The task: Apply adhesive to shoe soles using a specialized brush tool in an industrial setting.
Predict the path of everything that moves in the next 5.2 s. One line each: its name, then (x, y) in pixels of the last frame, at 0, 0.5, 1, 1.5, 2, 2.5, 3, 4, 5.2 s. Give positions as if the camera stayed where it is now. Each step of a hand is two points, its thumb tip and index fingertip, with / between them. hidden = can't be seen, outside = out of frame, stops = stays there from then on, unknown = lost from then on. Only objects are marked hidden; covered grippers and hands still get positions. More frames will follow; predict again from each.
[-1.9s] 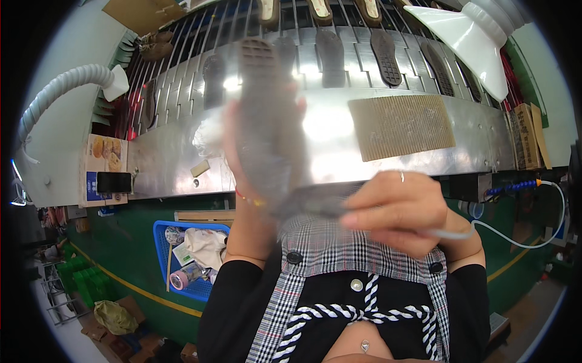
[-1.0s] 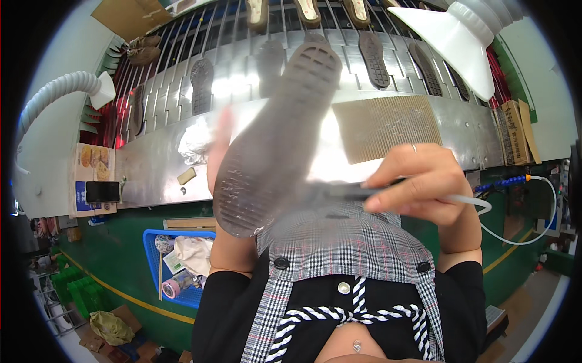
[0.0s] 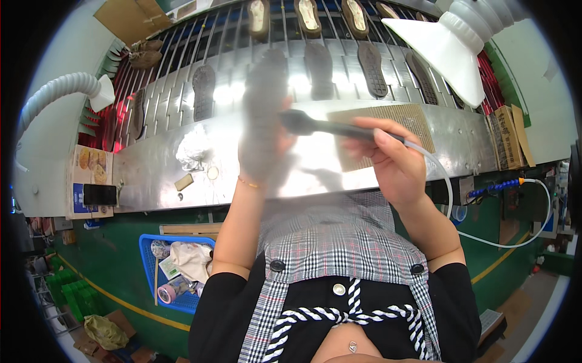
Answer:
black adhesive brush with feed tube: (344, 130) (325, 169) (326, 182) (315, 199) (304, 208) (316, 220) (336, 207) (374, 168) (351, 170)
dark brown shoe sole: (266, 118) (273, 121) (248, 120) (224, 116) (211, 122) (234, 125) (268, 133) (295, 143) (286, 146)
left hand: (251, 114)/(274, 96) (268, 136)/(287, 103) (251, 134)/(267, 103) (211, 133)/(216, 99) (185, 126)/(197, 87) (211, 120)/(236, 100) (232, 115)/(273, 100) (236, 130)/(298, 115) (231, 131)/(287, 121)
right hand: (380, 135)/(354, 120) (333, 189)/(327, 162) (332, 206)/(323, 178) (333, 214)/(316, 193) (330, 219)/(314, 200) (344, 230)/(324, 221) (370, 227)/(354, 220) (410, 194)/(393, 179) (390, 181)/(370, 171)

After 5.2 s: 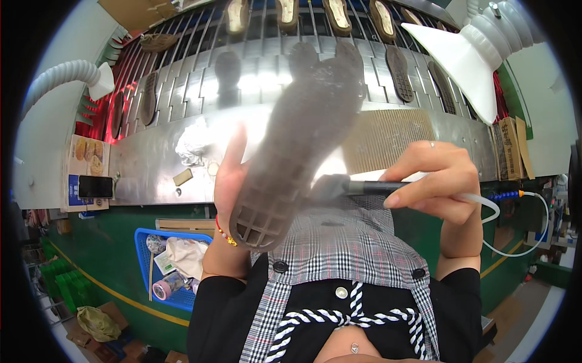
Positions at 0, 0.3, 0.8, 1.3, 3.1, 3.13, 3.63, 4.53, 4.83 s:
black adhesive brush with feed tube: (373, 188) (403, 119) (352, 143) (357, 152) (290, 236) (288, 238) (292, 235) (327, 217) (340, 209)
dark brown shoe sole: (296, 150) (251, 131) (199, 88) stops
dark brown shoe sole: (149, 98) (149, 98) (149, 98) (146, 92) (185, 143) (182, 146) (190, 145) (255, 147) (267, 155)
left hand: (236, 130)/(302, 124) (197, 119)/(247, 107) (157, 115)/(146, 122) (158, 116)/(142, 117) (183, 141)/(200, 95) (178, 140)/(197, 95) (166, 131)/(194, 87) (223, 118)/(274, 113) (219, 120)/(280, 111)
right hand: (414, 204)/(395, 191) (420, 156)/(413, 131) (349, 172)/(344, 160) (350, 179)/(345, 163) (319, 248)/(295, 229) (317, 258)/(293, 244) (325, 246)/(296, 236) (359, 232)/(338, 220) (375, 230)/(353, 220)

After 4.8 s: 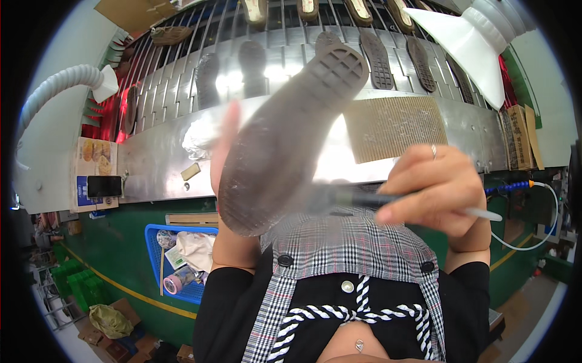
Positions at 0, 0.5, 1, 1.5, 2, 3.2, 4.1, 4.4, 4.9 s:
black adhesive brush with feed tube: (366, 199) (385, 159) (392, 114) (349, 145) (335, 193) (321, 215) (353, 191) (370, 200) (394, 164)
dark brown shoe sole: (286, 141) (288, 143) (258, 122) (290, 140) (245, 106) (225, 119) (283, 127) (295, 138) (296, 141)
left hand: (230, 108)/(295, 96) (227, 126)/(279, 118) (224, 129)/(250, 104) (280, 143)/(313, 126) (245, 134)/(261, 93) (188, 118)/(213, 74) (238, 105)/(301, 96) (236, 114)/(311, 105) (227, 127)/(299, 110)
right hand: (403, 221)/(380, 210) (423, 196)/(404, 177) (449, 172)/(411, 107) (375, 142)/(355, 138) (342, 208)/(338, 186) (346, 233)/(331, 224) (379, 215)/(369, 207) (399, 223)/(388, 213) (420, 198)/(410, 182)

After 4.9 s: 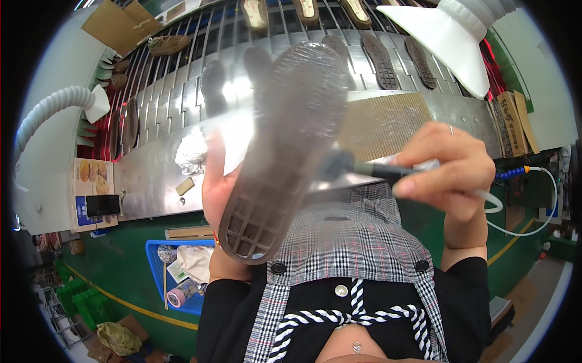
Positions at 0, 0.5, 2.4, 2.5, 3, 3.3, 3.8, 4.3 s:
black adhesive brush with feed tube: (382, 171) (389, 153) (359, 144) (356, 145) (346, 140) (333, 146) (347, 123) (286, 233)
dark brown shoe sole: (286, 150) (280, 152) (183, 95) stops
dark brown shoe sole: (131, 123) (131, 123) (131, 123) (79, 112) (93, 108) (66, 132) (232, 136) (236, 112)
left hand: (213, 142)/(282, 120) (211, 143)/(279, 124) (143, 136)/(131, 147) (145, 137)/(132, 145) (153, 132)/(148, 129) (144, 134)/(146, 129) (196, 145)/(225, 112) (221, 146)/(242, 105)
right hand: (412, 204)/(400, 188) (417, 193)/(404, 176) (351, 169)/(346, 152) (349, 172)/(343, 153) (342, 168)/(335, 148) (338, 164)/(324, 147) (381, 124)/(354, 108) (307, 243)/(290, 224)

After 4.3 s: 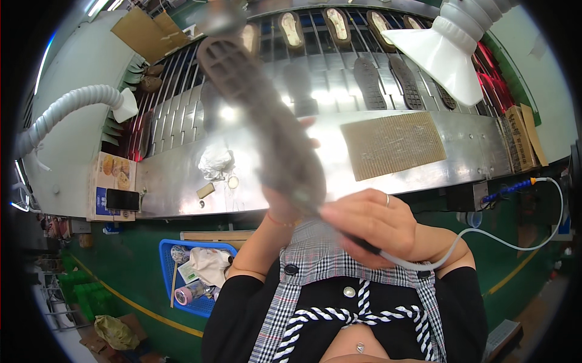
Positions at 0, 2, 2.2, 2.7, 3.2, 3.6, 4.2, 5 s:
black adhesive brush with feed tube: (323, 214) (340, 200) (348, 179) (363, 180) (388, 134) (348, 146) (327, 185) (314, 217)
dark brown shoe sole: (266, 123) (278, 149) (279, 153) (287, 162) (257, 155) (290, 160) (266, 135) (233, 135)
left hand: (262, 144)/(281, 112) (260, 129)/(302, 120) (245, 130)/(299, 125) (239, 146)/(281, 138) (248, 177)/(263, 152) (276, 158)/(299, 143) (257, 146)/(278, 116) (215, 142)/(228, 103)
right hand: (339, 227)/(330, 202) (369, 215)/(350, 195) (376, 200)/(357, 182) (398, 198)/(376, 181) (430, 169)/(404, 138) (381, 138)/(352, 135) (334, 202)/(322, 175) (333, 227)/(315, 208)

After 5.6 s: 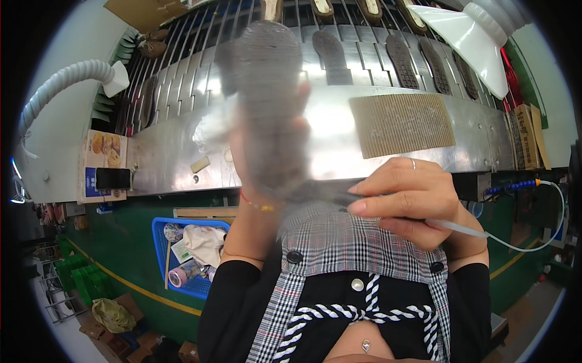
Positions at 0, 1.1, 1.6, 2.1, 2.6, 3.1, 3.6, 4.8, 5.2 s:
black adhesive brush with feed tube: (355, 200) (394, 182) (413, 150) (428, 100) (361, 117) (376, 132) (376, 136) (346, 168) (319, 225)
dark brown shoe sole: (271, 111) (315, 137) (308, 142) (304, 137) (188, 77) (188, 84) stops
dark brown shoe sole: (147, 102) (147, 102) (147, 102) (147, 102) (147, 102) (147, 102) (96, 81) (284, 102) (250, 105)
left hand: (239, 104)/(264, 80) (257, 110)/(323, 101) (243, 123)/(313, 109) (251, 116)/(311, 106) (162, 75)/(192, 62) (161, 115)/(150, 122) (158, 115)/(142, 118) (296, 118)/(287, 72) (245, 106)/(237, 56)
right hand: (377, 226)/(356, 212) (423, 216)/(408, 196) (436, 196)/(423, 177) (465, 136)/(442, 110) (374, 133)/(366, 115) (366, 159)/(364, 139) (367, 163)/(364, 144) (347, 197)/(339, 161) (347, 235)/(336, 214)

